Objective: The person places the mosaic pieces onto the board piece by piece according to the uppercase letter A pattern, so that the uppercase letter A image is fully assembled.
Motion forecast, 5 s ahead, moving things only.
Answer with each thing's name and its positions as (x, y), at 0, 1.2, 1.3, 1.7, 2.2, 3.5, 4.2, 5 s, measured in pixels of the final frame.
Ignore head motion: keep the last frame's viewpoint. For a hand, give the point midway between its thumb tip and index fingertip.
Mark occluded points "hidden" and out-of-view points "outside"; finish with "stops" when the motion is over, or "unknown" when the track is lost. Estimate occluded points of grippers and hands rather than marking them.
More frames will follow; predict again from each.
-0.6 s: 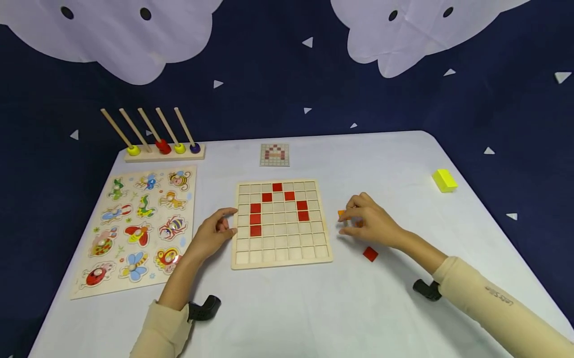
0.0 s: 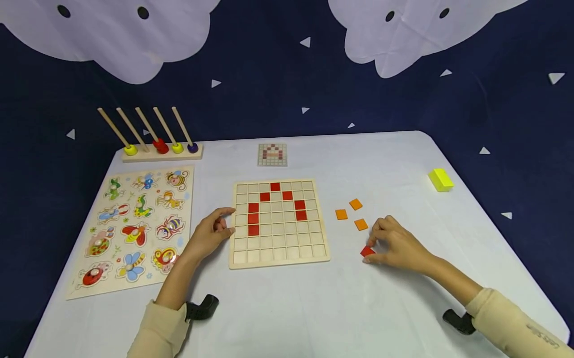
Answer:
red square mosaic tile: (367, 252) (309, 226) (307, 227) (301, 227) stops
orange square mosaic tile: (342, 214) hidden hidden hidden hidden (307, 209) (268, 217) (265, 217)
right hand: (369, 257) (310, 230) (308, 229) (304, 230) (319, 220) (310, 213) (270, 219) (303, 208)

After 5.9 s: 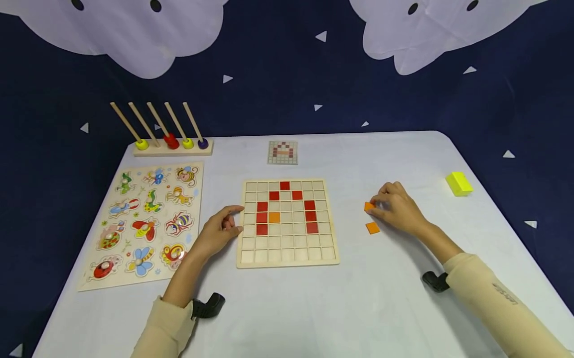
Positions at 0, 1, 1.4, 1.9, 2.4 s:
orange square mosaic tile: (370, 207) (295, 216) (287, 217) stops
right hand: (371, 209) (298, 217) (288, 219) (287, 219) (341, 222)

